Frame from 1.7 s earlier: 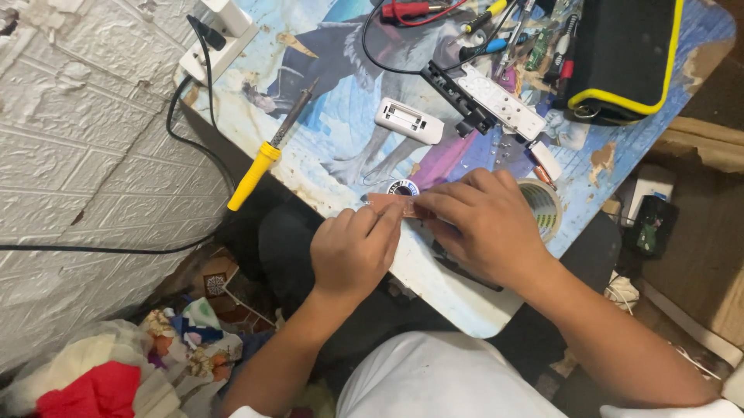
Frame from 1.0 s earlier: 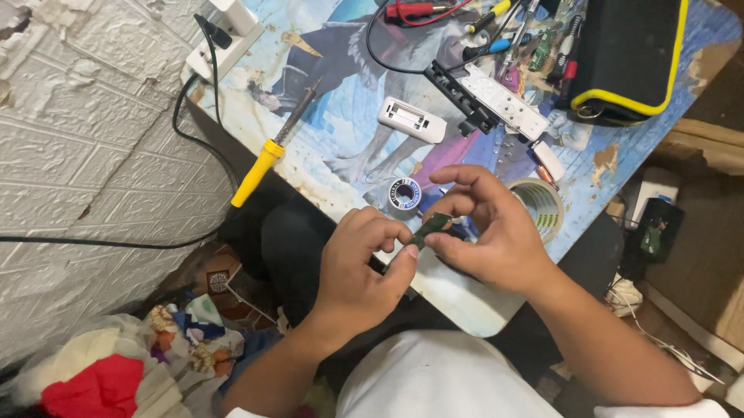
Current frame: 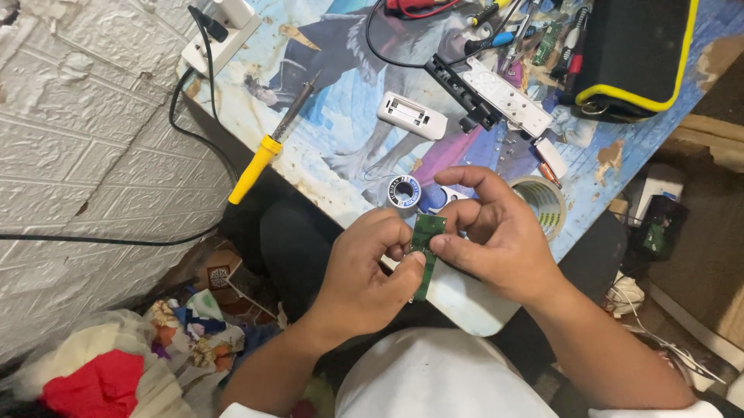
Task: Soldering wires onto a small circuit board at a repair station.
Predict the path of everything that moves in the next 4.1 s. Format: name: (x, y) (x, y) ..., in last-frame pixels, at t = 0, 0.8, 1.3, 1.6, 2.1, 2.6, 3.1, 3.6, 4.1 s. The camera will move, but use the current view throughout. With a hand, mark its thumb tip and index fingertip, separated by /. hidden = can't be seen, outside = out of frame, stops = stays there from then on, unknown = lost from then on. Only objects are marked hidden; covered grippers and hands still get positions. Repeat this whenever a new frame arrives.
small green circuit board: (423, 257) (431, 260) (436, 261) (440, 266) (441, 271) (441, 272) (446, 284) (447, 289) (448, 293)
left hand: (416, 251)/(400, 262) (424, 248)/(410, 260) (428, 241)/(408, 263) (429, 248)/(407, 265) (432, 251)/(408, 271) (432, 260)/(406, 277) (441, 267)/(410, 286) (443, 266)/(419, 291) (452, 265)/(441, 296)
right hand: (434, 249)/(438, 178) (440, 258)/(449, 190) (446, 260)/(455, 189) (452, 264)/(460, 192) (464, 261)/(467, 195) (464, 264)/(474, 199) (478, 257)/(478, 199) (477, 261)/(481, 202) (483, 269)/(483, 210)

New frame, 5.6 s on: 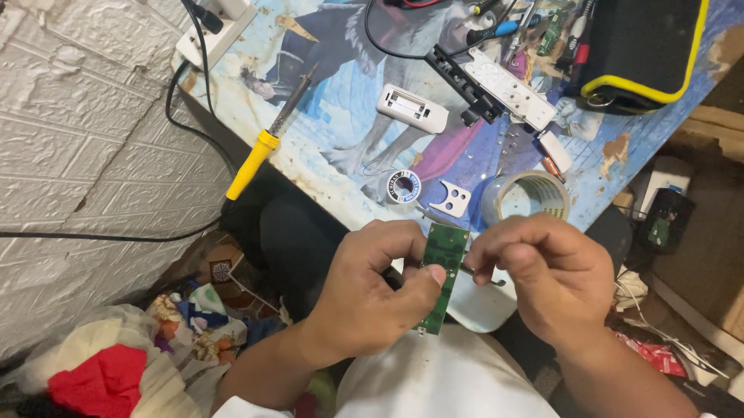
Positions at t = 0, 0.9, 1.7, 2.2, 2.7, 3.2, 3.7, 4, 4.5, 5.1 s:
small green circuit board: (439, 276) (414, 257) (436, 267) (443, 269) (445, 271) (448, 272) (452, 275) (453, 275) (456, 278) (458, 279)
black tweezers: (479, 274) (468, 274) (562, 287) (544, 283) (540, 288) (541, 290) (543, 296) (543, 298) (548, 301) (552, 301)
left hand: (439, 269)/(412, 287) (417, 252)/(405, 267) (436, 259)/(410, 286) (438, 256)/(422, 289) (435, 256)/(421, 290) (438, 259)/(430, 286) (442, 260)/(432, 282) (443, 262)/(432, 283) (447, 265)/(439, 288) (452, 265)/(438, 293)
right hand: (515, 251)/(491, 258) (454, 276)/(455, 251) (522, 293)/(519, 271) (498, 284)/(493, 264) (480, 277)/(491, 267) (481, 277)/(492, 271) (484, 282)/(492, 279) (482, 285)/(491, 283) (487, 290)/(495, 284) (489, 289)/(497, 283)

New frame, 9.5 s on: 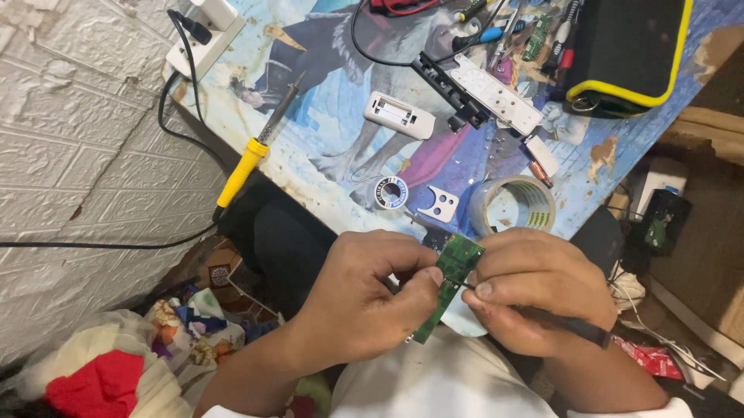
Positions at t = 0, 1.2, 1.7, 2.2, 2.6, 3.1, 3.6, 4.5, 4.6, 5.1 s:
black tweezers: (535, 313) (538, 310) (531, 312) (533, 309) (534, 312) (528, 304) (530, 302) (532, 299) stops
left hand: (435, 271)/(427, 298) (430, 274)/(431, 297) (437, 273)/(431, 300) (437, 275)/(435, 302) (438, 279)/(439, 304) (438, 283)/(411, 307) (438, 283)/(406, 303) (438, 281)/(407, 301) (438, 282)/(424, 304) (443, 281)/(419, 309)
right hand: (472, 296)/(481, 293) (475, 296)/(482, 290) (467, 295)/(477, 290) (472, 291)/(480, 286) (475, 298)/(481, 291) (499, 300)/(482, 294) (495, 296)/(479, 294) (499, 298)/(480, 293) (502, 300)/(482, 295) (496, 298)/(482, 290)

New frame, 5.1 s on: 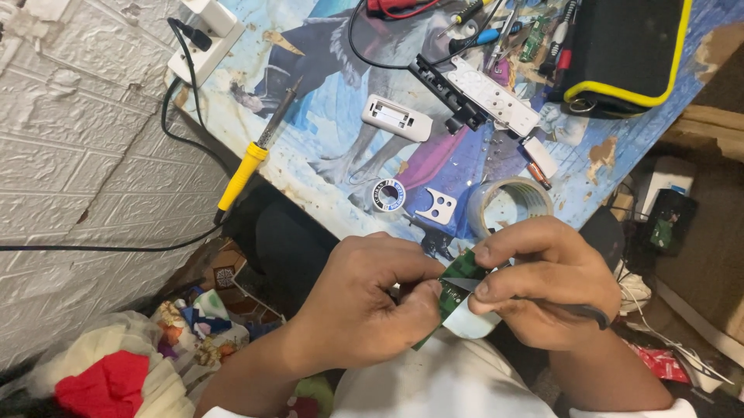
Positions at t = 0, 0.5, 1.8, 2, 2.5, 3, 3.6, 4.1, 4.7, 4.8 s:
small green circuit board: (451, 295) (452, 293) (451, 283) (451, 283) (455, 287) (454, 287) (449, 281) (445, 280) (445, 289) (445, 289)
black tweezers: (528, 298) (528, 294) (514, 270) (514, 268) (538, 267) (549, 270) (558, 271) (560, 288) (563, 310) (563, 311)
left hand: (437, 284)/(414, 311) (433, 286)/(424, 309) (434, 287)/(408, 305) (432, 288)/(409, 304) (435, 293)/(426, 304) (441, 258)/(420, 294) (451, 289)/(460, 297) (440, 280)/(456, 287) (441, 289)/(458, 297) (441, 290)/(462, 296)
right hand: (491, 301)/(477, 292) (485, 298)/(479, 287) (451, 266)/(465, 242) (451, 264)/(466, 243) (468, 257)/(478, 257) (479, 259)/(493, 251) (495, 259)/(505, 250) (576, 288)/(555, 253) (487, 299)/(511, 304) (486, 299)/(511, 302)

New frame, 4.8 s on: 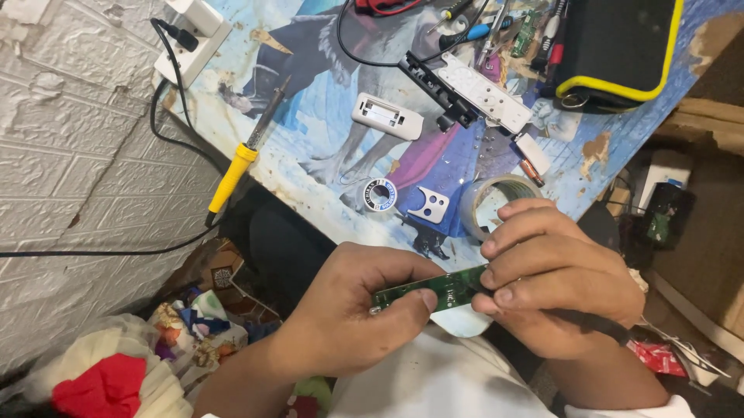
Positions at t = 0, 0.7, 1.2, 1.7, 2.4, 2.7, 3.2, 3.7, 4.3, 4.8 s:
small green circuit board: (435, 290) (434, 290) (435, 289) (435, 292) (438, 293) (437, 295) (396, 251) (376, 215) (393, 212) (403, 223)
black tweezers: (553, 312) (543, 309) (544, 308) (545, 310) (551, 312) (548, 313) (553, 268) hidden hidden hidden
left hand: (430, 292)/(452, 297) (432, 289)/(454, 296) (433, 287)/(454, 295) (433, 289)/(453, 299) (435, 294)/(454, 299) (435, 293)/(456, 302) (393, 255)/(395, 267) (376, 230)/(369, 212) (373, 223)/(362, 198) (387, 244)/(368, 222)
right hand: (476, 300)/(501, 303) (469, 299)/(492, 299) (470, 296)/(492, 300) (472, 298)/(494, 304) (472, 300)/(500, 307) (473, 303)/(497, 307) (508, 257)/(510, 253) (403, 317)/(416, 263) (400, 291)/(416, 235) (410, 274)/(422, 233)

